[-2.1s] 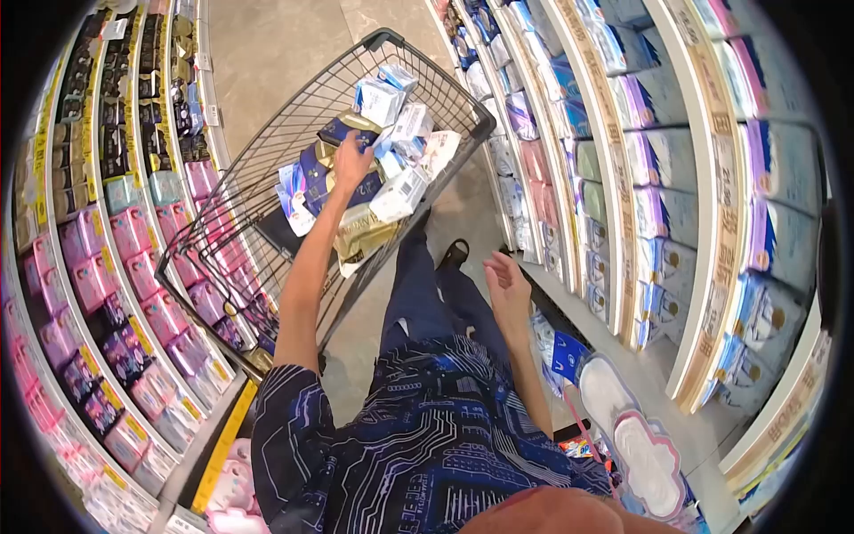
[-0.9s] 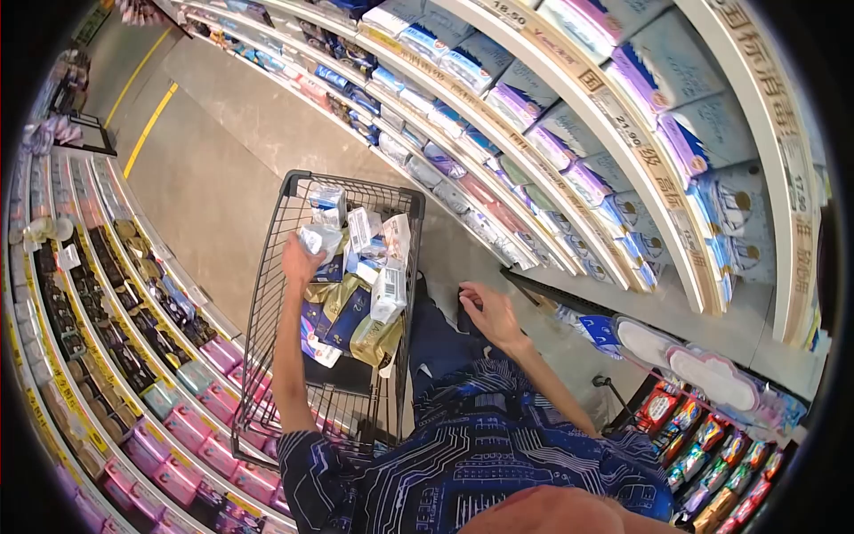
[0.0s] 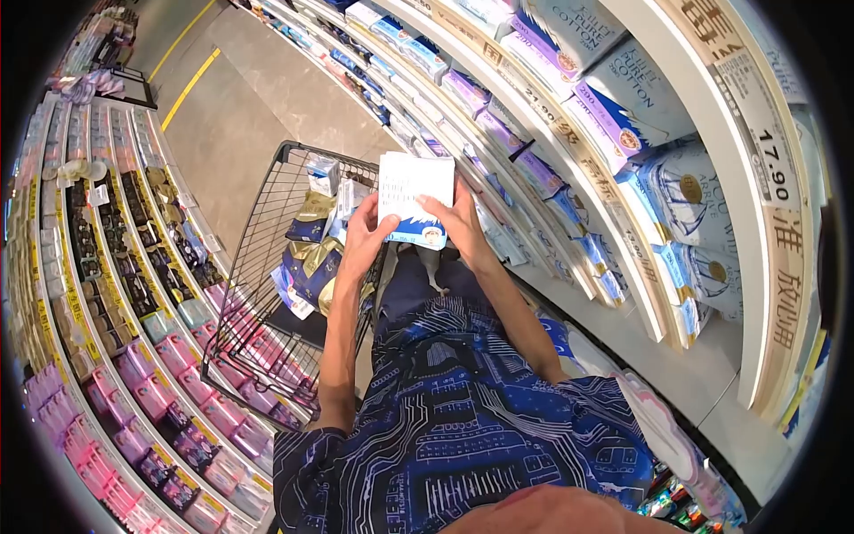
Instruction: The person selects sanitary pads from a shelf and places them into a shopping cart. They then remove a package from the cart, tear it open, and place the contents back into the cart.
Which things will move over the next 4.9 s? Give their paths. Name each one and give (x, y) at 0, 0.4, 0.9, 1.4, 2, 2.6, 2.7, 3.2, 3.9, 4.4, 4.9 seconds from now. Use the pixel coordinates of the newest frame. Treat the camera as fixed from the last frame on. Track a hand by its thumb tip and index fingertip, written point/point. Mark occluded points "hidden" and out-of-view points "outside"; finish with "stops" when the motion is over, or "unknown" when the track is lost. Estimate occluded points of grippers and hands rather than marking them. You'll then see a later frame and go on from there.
black wire shopping cart: (300, 280) (300, 280) (300, 280) (300, 280) (300, 280) (294, 260) (288, 257) (267, 236) (247, 225) (238, 219) (235, 221)
white and blue Pure Cotton pad pack: (415, 199) (393, 169) (359, 11) outside outside (363, 7) (369, 8) (370, 6) (355, 1) (344, 1) (338, 5)
white and blue Pure Cotton pad pack: (350, 199) (350, 199) (350, 199) (350, 199) (350, 199) (350, 199) (350, 199) (350, 199) (350, 199) (350, 199) (302, 181)
left hand: (398, 218)/(391, 195) (370, 185)/(371, 170) (337, 208)/(341, 204) (324, 205)/(330, 203) (358, 217)/(345, 211) (364, 209)/(357, 211) (358, 202)/(350, 205) (332, 177)/(326, 182) (317, 175)/(311, 179) (309, 174)/(300, 177) (292, 181)/(280, 188)
right hand: (423, 199)/(430, 172) (401, 171)/(416, 142) (351, 25)/(383, 20) (347, 12)/(379, 19) (342, 6)/(377, 7) (365, 21)/(384, 8) (373, 25)/(383, 12) (372, 21)/(396, 7) (353, 9)/outside (351, 22)/(376, 8) (331, 143)/(339, 131)

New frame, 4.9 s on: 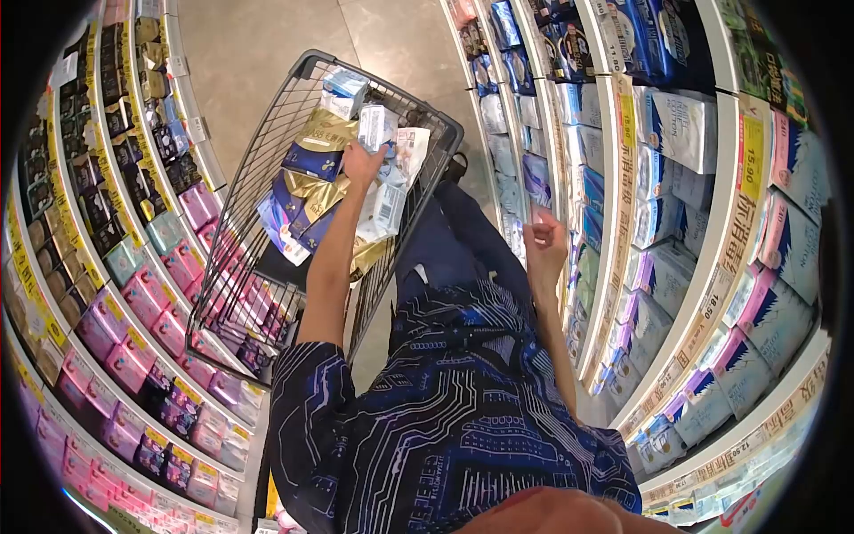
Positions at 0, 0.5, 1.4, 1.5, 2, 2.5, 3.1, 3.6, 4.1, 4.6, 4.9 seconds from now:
white and blue Pure Cotton pad pack: (376, 128) (385, 139) (636, 272) (660, 267) (689, 228) (685, 204) (681, 192) (677, 188) (676, 171) stops
left hand: (384, 147)/(357, 142) (378, 143)/(365, 145) (513, 230)/(519, 173) (534, 235)/(534, 182) (517, 208)/(515, 187) (481, 194)/(484, 183) (662, 183)/(669, 154) (649, 175)/(659, 151) (329, 130)/(325, 128) (346, 95)/(330, 71) (324, 112)/(323, 84)
right hand: (527, 228)/(539, 216) (516, 229)/(527, 216) (554, 245)/(575, 208) (598, 253)/(612, 232) (660, 218)/(672, 223) (665, 199)/(691, 207) (663, 202)/(683, 212) (662, 201)/(682, 215) (571, 222)/(582, 217) (518, 229)/(524, 223) (510, 230)/(516, 224)

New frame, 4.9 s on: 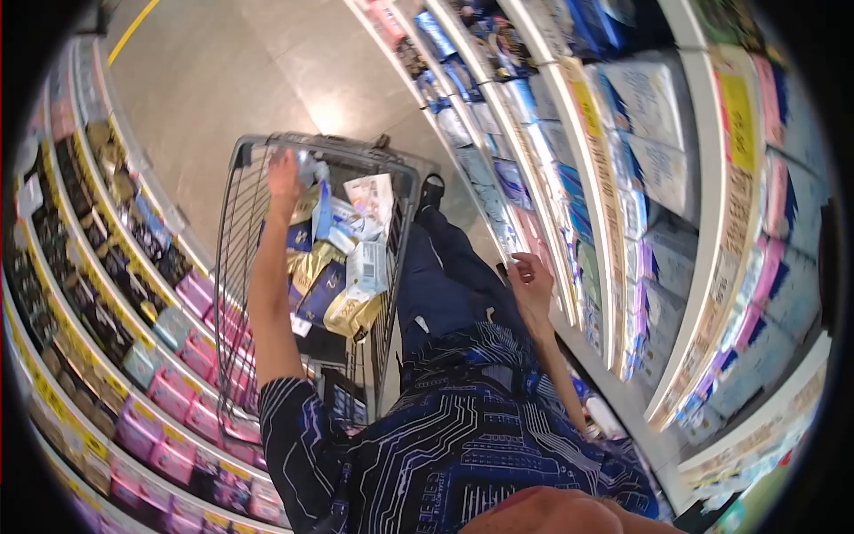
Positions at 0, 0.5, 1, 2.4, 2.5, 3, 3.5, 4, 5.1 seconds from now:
white and blue Pure Cotton pad pack: (304, 168) (296, 185) (416, 255) (565, 282) (567, 282) (575, 282) (621, 255) (634, 244) (661, 235)
left hand: (300, 184)/(291, 156) (298, 203)/(286, 181) (427, 313)/(416, 283) (566, 365)/(541, 315) (567, 346)/(555, 309) (573, 327)/(575, 296) (598, 304)/(601, 278) (617, 276)/(618, 250) (651, 236)/(661, 213)
right hand: (510, 265)/(514, 257) (506, 288)/(512, 278) (531, 317)/(529, 295) (614, 330)/(599, 298) (617, 334)/(603, 299) (597, 335)/(607, 296) (633, 307)/(641, 275) (633, 299)/(661, 277) (655, 276)/(683, 273)

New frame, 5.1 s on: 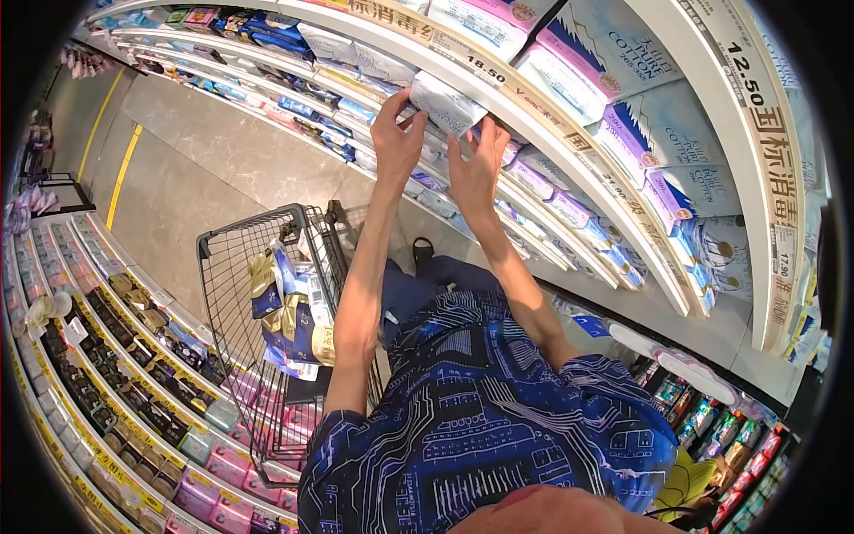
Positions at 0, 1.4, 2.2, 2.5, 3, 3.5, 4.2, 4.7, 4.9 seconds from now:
black wire shopping cart: (274, 334) (274, 334) (274, 334) (274, 334) (287, 354) (297, 369) (317, 369) stops
white sailboat-print pad pack: hidden hidden (319, 300) (319, 300) (319, 300) (319, 300) (319, 300) (319, 300) (360, 326)
left hand: (423, 113)/(414, 91) (446, 110)/(432, 100) (452, 148)/(447, 141) (356, 287)/(330, 284) (346, 339)/(344, 345) (348, 356)/(347, 360) (370, 380)/(365, 383) (367, 373)/(360, 373) (369, 363)/(342, 350)
right hand: (452, 135)/(483, 108) (455, 144)/(481, 109) (453, 188)/(466, 153) (436, 253)/(430, 234) (410, 309)/(404, 297) (396, 349)/(393, 338) (407, 367)/(405, 355) (468, 368)/(466, 358) (483, 357)/(482, 348)

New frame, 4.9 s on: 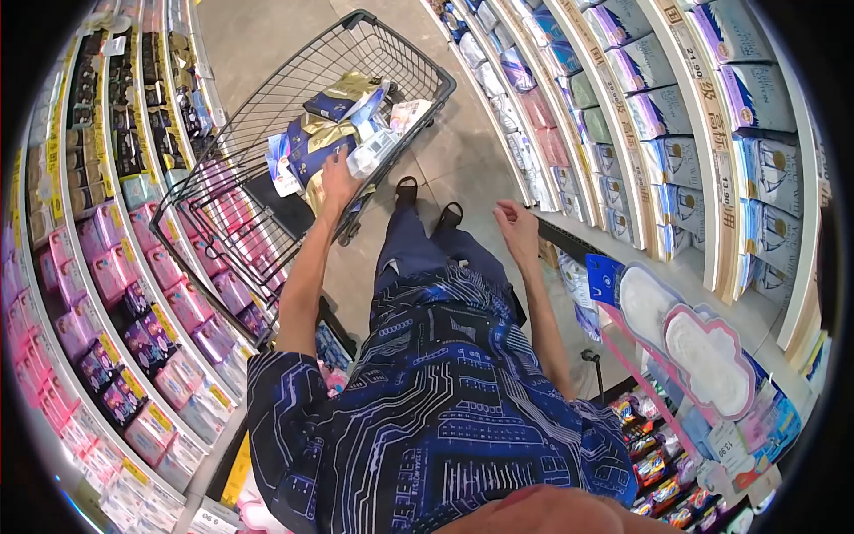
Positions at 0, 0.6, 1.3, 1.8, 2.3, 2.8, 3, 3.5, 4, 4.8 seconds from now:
black wire shopping cart: (300, 171) (300, 171) (300, 171) (302, 159) (325, 164) (355, 168) (374, 184) stops
white sailboat-print pad pack: (371, 152) (358, 138) (392, 145) (436, 124) (510, 143) (629, 174) (671, 193) (604, 177) (622, 181) (672, 249)
left hand: (361, 179)/(345, 146) (352, 144)/(337, 140) (354, 126)/(368, 124) (393, 177)/(381, 180) (406, 185)/(395, 185) (435, 201)/(419, 195) (530, 167)/(514, 145) (619, 191)/(604, 162) (623, 192)/(615, 173) (655, 256)/(669, 221)
right hand: (498, 211)/(501, 203) (454, 181)/(460, 175) (397, 137)/(407, 133) (444, 130)/(445, 136) (537, 161)/(527, 160) (660, 220)/(651, 201) (684, 234)/(687, 219) (623, 216)/(626, 204) (633, 214)/(638, 204) (575, 244)/(570, 230)

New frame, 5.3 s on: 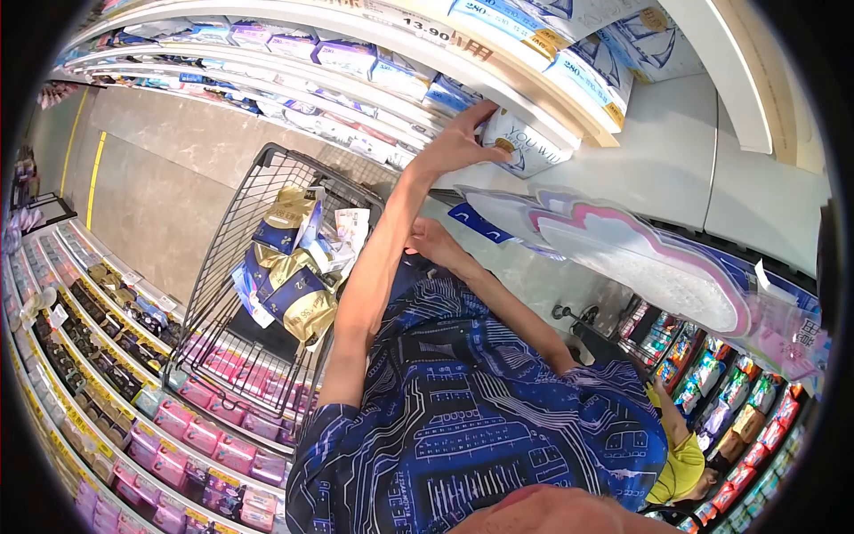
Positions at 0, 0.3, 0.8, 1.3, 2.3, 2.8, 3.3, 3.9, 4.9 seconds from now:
white sailboat-print pad pack: (524, 142) (525, 142) (523, 144) (522, 142) (488, 135) stops
white sailboat-print pad pack: (324, 256) (324, 256) (324, 256) (324, 256) (324, 256) (324, 256) (321, 249) (304, 250) (322, 219)
left hand: (509, 160)/(508, 105) (507, 161)/(508, 109) (509, 164)/(506, 111) (506, 158)/(499, 112) (503, 142)/(489, 123) (424, 175)/(402, 159) (323, 257)/(307, 265) (302, 256)/(297, 262) (314, 275)/(305, 237)
right hand: (401, 241)/(395, 232) (395, 237)/(390, 229) (393, 234)/(391, 224) (392, 237)/(389, 229) (393, 241)/(389, 229) (379, 245)/(378, 237) (369, 245)/(370, 238) (355, 245)/(356, 236) (336, 259)/(337, 210)

